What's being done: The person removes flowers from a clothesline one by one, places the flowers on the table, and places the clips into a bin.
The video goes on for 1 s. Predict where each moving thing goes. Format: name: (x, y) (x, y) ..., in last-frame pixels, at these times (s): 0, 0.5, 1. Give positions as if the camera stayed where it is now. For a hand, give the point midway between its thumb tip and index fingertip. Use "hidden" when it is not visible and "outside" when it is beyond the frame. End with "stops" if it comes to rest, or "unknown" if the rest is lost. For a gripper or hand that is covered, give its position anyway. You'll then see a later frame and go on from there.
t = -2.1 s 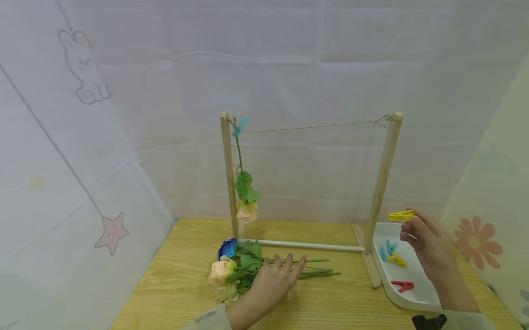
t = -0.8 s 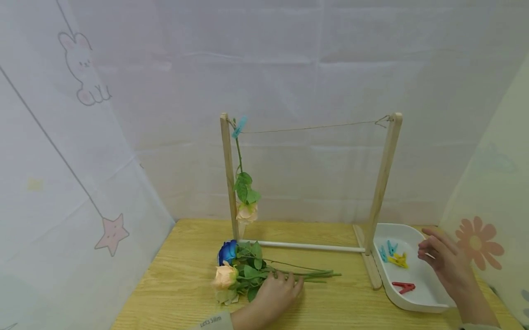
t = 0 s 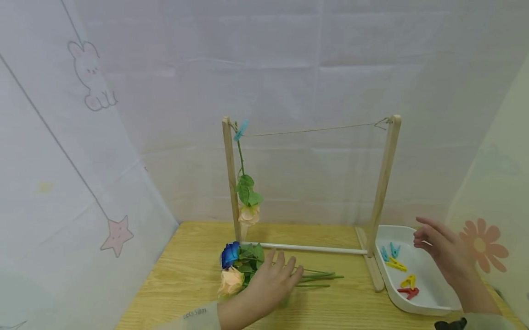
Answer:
left hand: (288, 274) (281, 247) (262, 204)
right hand: (413, 224) (396, 209) (374, 195)

